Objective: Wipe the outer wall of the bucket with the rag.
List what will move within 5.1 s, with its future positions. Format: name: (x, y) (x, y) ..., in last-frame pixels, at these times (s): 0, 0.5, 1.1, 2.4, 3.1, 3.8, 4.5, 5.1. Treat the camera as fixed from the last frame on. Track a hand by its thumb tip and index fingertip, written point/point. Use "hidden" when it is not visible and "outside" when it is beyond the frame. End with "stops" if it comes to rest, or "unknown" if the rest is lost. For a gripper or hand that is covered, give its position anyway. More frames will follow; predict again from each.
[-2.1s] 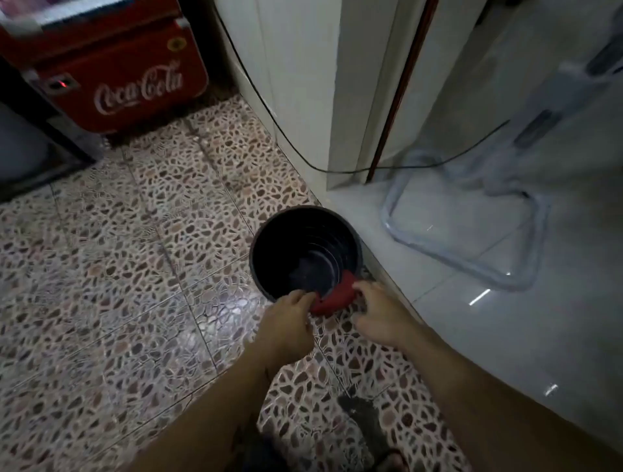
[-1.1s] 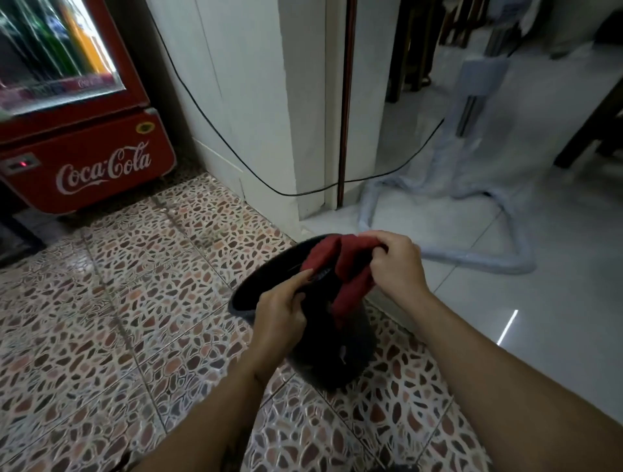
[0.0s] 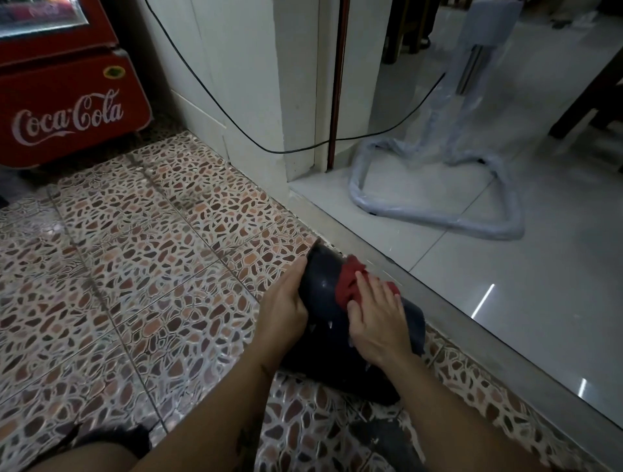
black plastic bucket: (346, 329) (348, 335) (341, 347) (341, 342) (340, 346) (348, 361) (345, 369) (341, 383)
red rag: (356, 284) (350, 286) (385, 317) (322, 279) (347, 305) (372, 327) (385, 362) (337, 347)
left hand: (293, 288)/(307, 255) (297, 287)/(301, 258) (294, 281)/(298, 261) (288, 295)/(296, 266) (291, 287)/(295, 263) (302, 293)/(305, 271) (291, 328)/(303, 287) (289, 321)/(296, 291)
right hand: (358, 299)/(365, 275) (354, 301)/(348, 275) (388, 339)/(380, 309) (331, 298)/(320, 283) (360, 332)/(345, 307) (390, 357)/(374, 322) (397, 341)/(383, 322) (331, 319)/(335, 300)

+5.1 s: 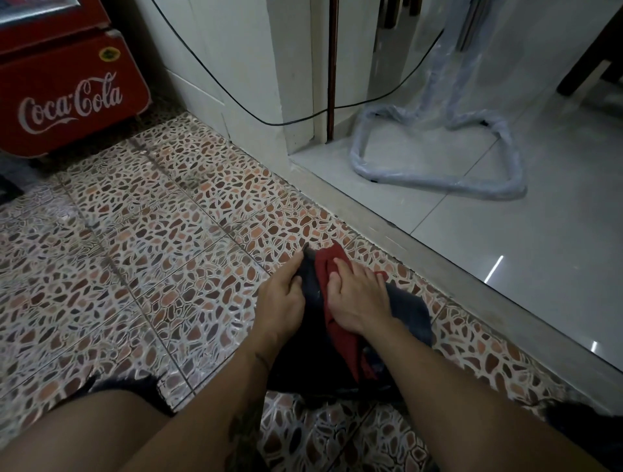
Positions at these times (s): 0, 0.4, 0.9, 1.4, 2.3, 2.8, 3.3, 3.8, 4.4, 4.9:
black plastic bucket: (346, 333) (344, 329) (352, 332) (349, 339) (345, 326) (347, 319) (342, 318) (348, 328) (349, 330) (336, 334)
red rag: (341, 302) (367, 300) (347, 302) (398, 325) (338, 303) (380, 302) (373, 295) (387, 303) (371, 286) (384, 317)
left hand: (294, 277)/(300, 251) (297, 277)/(301, 254) (297, 269)/(298, 248) (304, 302)/(301, 268) (286, 280)/(290, 254) (289, 267)/(295, 244) (289, 264)/(294, 241) (291, 266)/(290, 246) (289, 289)/(296, 274) (279, 280)/(271, 255)
right hand: (334, 275)/(338, 261) (358, 265)/(354, 274) (353, 303)/(331, 279) (404, 298)/(401, 280) (321, 285)/(320, 259) (368, 261)/(367, 264) (360, 286)/(362, 263) (366, 303)/(367, 273) (344, 306)/(346, 273) (373, 293)/(385, 272)

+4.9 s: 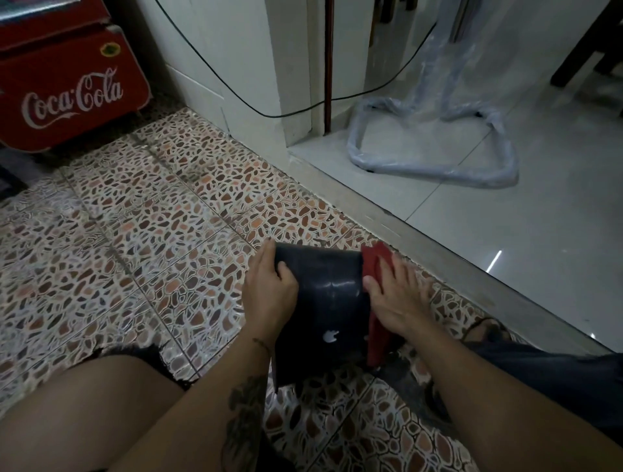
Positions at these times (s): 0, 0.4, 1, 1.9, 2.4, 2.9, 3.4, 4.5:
black plastic bucket: (333, 311) (335, 307) (336, 305) (346, 306) (345, 309) (345, 305) (342, 299) (340, 290)
red rag: (380, 297) (353, 271) (346, 277) (321, 280) (359, 282) (367, 283) (366, 267) (336, 267)
left hand: (279, 260)/(271, 238) (268, 257)/(268, 238) (271, 251)/(274, 236) (277, 254)/(277, 239) (279, 255)/(280, 240) (280, 238)/(280, 227) (288, 270)/(287, 244) (277, 244)/(273, 229)
right hand: (368, 274)/(381, 255) (320, 254)/(324, 240) (325, 284)/(320, 259) (323, 305)/(296, 274) (327, 260)/(321, 242) (362, 296)/(348, 264) (342, 278)/(332, 247) (322, 278)/(323, 246)

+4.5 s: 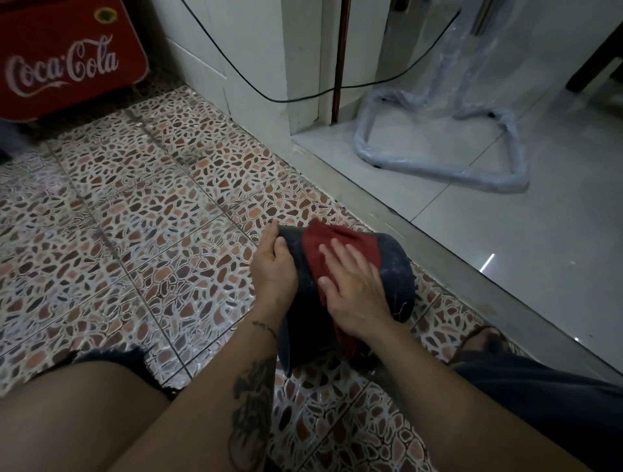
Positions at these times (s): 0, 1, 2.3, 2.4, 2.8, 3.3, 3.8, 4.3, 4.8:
black plastic bucket: (341, 292) (342, 296) (349, 303) (347, 297) (347, 284) (340, 305) (340, 298) (342, 304) (341, 299)
red rag: (339, 268) (372, 285) (329, 255) (321, 264) (389, 262) (342, 277) (327, 270) (387, 261) (338, 270)
left hand: (277, 240)/(273, 222) (283, 241)/(282, 222) (286, 245)/(288, 227) (282, 240)/(286, 224) (309, 262)/(297, 231) (277, 244)/(271, 227) (273, 234)/(269, 221) (291, 256)/(276, 230) (275, 242)/(270, 223)
right hand: (323, 278)/(325, 244) (373, 262)/(343, 256) (319, 246)/(325, 231) (319, 277)/(319, 247) (393, 264)/(400, 243) (355, 292)/(363, 260) (312, 271)/(321, 243) (392, 259)/(400, 243) (327, 280)/(331, 248)

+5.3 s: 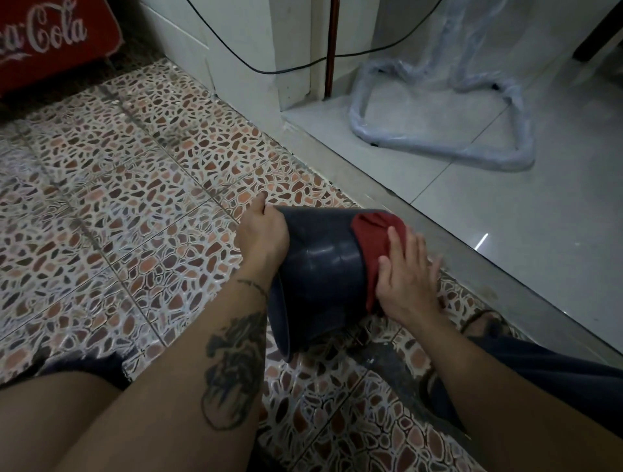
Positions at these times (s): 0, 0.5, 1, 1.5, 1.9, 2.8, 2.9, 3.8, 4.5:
black plastic bucket: (333, 273) (333, 265) (333, 263) (329, 293) (324, 281) (341, 292) (341, 288) (346, 291) (344, 284)
red rag: (377, 248) (324, 222) (378, 229) (310, 236) (332, 229) (380, 254) (387, 245) (385, 264) (335, 264)
left hand: (263, 210)/(260, 192) (266, 200)/(269, 190) (286, 261)/(270, 226) (275, 222)/(290, 199) (277, 217)/(289, 193) (293, 207)/(299, 190) (296, 221)/(298, 194) (291, 224)/(287, 199) (287, 218)/(283, 196)
right hand: (382, 254)/(394, 229) (324, 226)/(334, 208) (380, 218)/(389, 218) (307, 239)/(309, 209) (332, 211)/(329, 223) (394, 262)/(386, 245) (399, 253)/(390, 242) (379, 279)/(397, 251) (323, 285)/(329, 243)

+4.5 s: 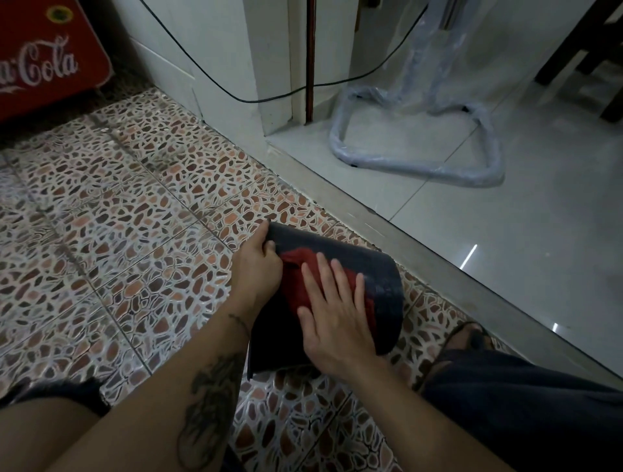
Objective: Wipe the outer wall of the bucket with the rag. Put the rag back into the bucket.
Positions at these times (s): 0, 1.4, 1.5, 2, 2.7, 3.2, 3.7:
black plastic bucket: (321, 302) (326, 307) (326, 309) (324, 312) (235, 252) (226, 256) (226, 256)
red rag: (313, 282) (313, 275) (334, 269) (357, 284) (367, 301) (347, 309) (305, 306)
left hand: (267, 240)/(264, 218) (267, 259)/(276, 234) (268, 258)/(276, 234) (281, 248)/(281, 223) (262, 269)/(299, 236) (297, 290)/(308, 248) (289, 279)/(298, 220)
right hand: (302, 304)/(307, 262) (318, 298)/(307, 264) (349, 282)/(343, 255) (361, 289)/(363, 262) (370, 282)/(360, 257) (343, 284)/(328, 270) (346, 285)/(328, 275)

